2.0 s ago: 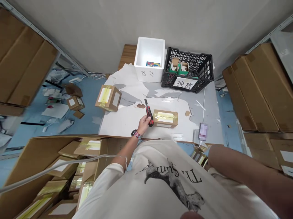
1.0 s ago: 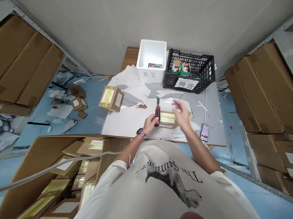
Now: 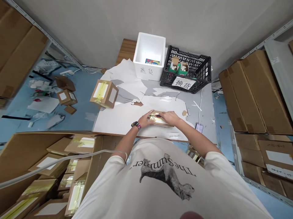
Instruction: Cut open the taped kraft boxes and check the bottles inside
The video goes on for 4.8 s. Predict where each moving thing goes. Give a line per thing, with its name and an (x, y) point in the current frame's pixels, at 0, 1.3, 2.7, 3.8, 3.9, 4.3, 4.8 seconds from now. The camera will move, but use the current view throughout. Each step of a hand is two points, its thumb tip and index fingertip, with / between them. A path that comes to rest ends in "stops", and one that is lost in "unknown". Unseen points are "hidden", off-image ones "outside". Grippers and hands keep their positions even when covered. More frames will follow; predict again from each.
red and black utility knife: (158, 114) (188, 124) (178, 124) (183, 117) (193, 117) (183, 119) (172, 110)
left hand: (155, 123)/(154, 110) (154, 122)/(153, 110) (162, 115)/(164, 111) (165, 115)/(165, 112) (164, 115)/(165, 111) (167, 124)/(168, 119) (168, 125)/(169, 119)
right hand: (162, 117)/(161, 116) (192, 126)/(188, 124) (180, 129)/(179, 121) (186, 122)/(184, 116) (192, 121)/(191, 115) (183, 118)/(180, 118) (170, 117)/(173, 111)

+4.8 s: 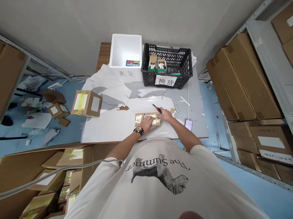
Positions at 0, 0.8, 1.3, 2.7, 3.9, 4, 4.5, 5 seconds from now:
red and black utility knife: (159, 110) (166, 120) (163, 123) (126, 123) (129, 126) (129, 128) (116, 122) (129, 128)
left hand: (155, 126)/(156, 120) (155, 128)/(156, 123) (155, 127)/(156, 123) (124, 124)/(127, 122) (128, 126)/(132, 124) (128, 128)/(132, 126) (113, 121)/(117, 118) (128, 131)/(131, 125)
right hand: (158, 117)/(159, 111) (165, 123)/(166, 123) (164, 126)/(166, 126) (143, 128)/(144, 121) (143, 127)/(142, 126) (143, 127)/(142, 125) (146, 122)/(144, 114) (145, 119)/(145, 114)

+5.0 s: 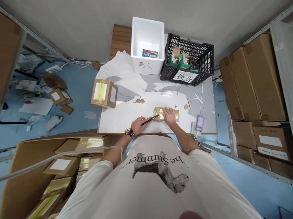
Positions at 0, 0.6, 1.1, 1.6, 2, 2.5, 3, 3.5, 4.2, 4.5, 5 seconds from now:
red and black utility knife: (149, 120) (151, 121) (150, 120) (150, 120) (153, 116) (139, 113) (139, 112) (143, 108) (144, 115) stops
left hand: (147, 123)/(150, 118) (149, 126)/(151, 120) (149, 125)/(151, 119) (148, 124)/(151, 117) (151, 123)/(154, 115) (138, 118)/(140, 111) (149, 113)/(149, 115) (150, 110)/(149, 112) (160, 121)/(162, 120) (159, 117)/(159, 116) (156, 118)/(161, 107)
right hand: (162, 113)/(161, 108) (161, 115)/(159, 110) (163, 115)/(158, 110) (163, 115)/(158, 110) (162, 114)/(158, 110) (162, 114)/(159, 109) (170, 119)/(170, 114) (168, 120)/(167, 119) (167, 120)/(167, 117) (177, 117)/(174, 116) (169, 119)/(165, 117)

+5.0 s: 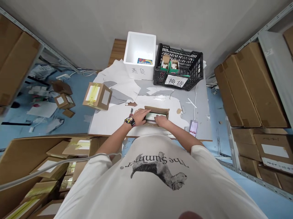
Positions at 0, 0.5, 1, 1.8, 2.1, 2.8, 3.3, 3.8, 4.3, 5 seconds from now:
long kraft box with yellow tape: (156, 116) (157, 118) (157, 117) (152, 102) stops
green and white product box: (153, 116) (156, 117) (152, 114) (170, 111) (171, 117) (155, 120) (156, 119) (156, 122) (157, 123) (160, 122)
cream white bottle: hidden hidden hidden hidden hidden hidden hidden (156, 122) (157, 123) (169, 110)
left hand: (146, 121)/(152, 110) (151, 127)/(150, 110) (151, 126)/(147, 109) (151, 116)/(153, 114) (149, 110)/(151, 107) (155, 124)/(154, 114) (157, 124)/(156, 114) (151, 120)/(156, 116) (157, 127)/(159, 120) (152, 119)/(153, 115)
right hand: (159, 123)/(157, 121) (150, 120)/(151, 114) (154, 118)/(154, 111) (170, 118)/(178, 108) (167, 121)/(175, 113) (156, 124)/(157, 115) (161, 115)/(161, 114) (163, 120)/(159, 118) (157, 124)/(158, 121) (182, 102)/(182, 96)

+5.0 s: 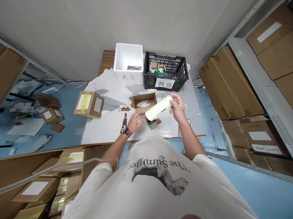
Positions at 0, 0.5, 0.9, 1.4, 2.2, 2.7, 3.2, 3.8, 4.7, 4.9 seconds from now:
cream white bottle: (159, 108) (155, 106) (156, 103) (151, 103) (145, 108) (155, 108) (162, 106) (156, 118) (152, 123) (154, 122)
left hand: (145, 120)/(146, 117) (150, 109)/(153, 107) (150, 111)/(155, 111) (143, 109)/(148, 105) (141, 118)/(141, 108) (153, 118)/(149, 108) (148, 121)/(142, 113) (153, 128)/(152, 119) (151, 128)/(149, 117) (148, 127)/(149, 121)
right hand: (169, 99)/(170, 94) (157, 95)/(158, 90) (162, 91)/(158, 87) (155, 92)/(152, 91) (151, 101)/(151, 98) (160, 100)/(158, 93) (168, 102)/(169, 96) (156, 119)/(158, 111) (153, 126)/(154, 118) (159, 124)/(159, 118)

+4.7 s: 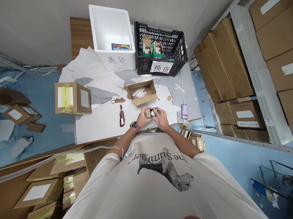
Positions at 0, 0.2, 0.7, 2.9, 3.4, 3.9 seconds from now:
green and white product box: (151, 113) (154, 113) (154, 113) (162, 48) stops
left hand: (152, 119)/(149, 108) (149, 118)/(148, 111) (151, 116)/(148, 103) (158, 26)/(155, 22) (121, 100)/(120, 99) (132, 96)/(132, 94)
right hand: (154, 116)/(154, 109) (160, 114)/(158, 107) (159, 117)/(156, 107) (165, 54)/(167, 45) (163, 93)/(161, 91) unknown

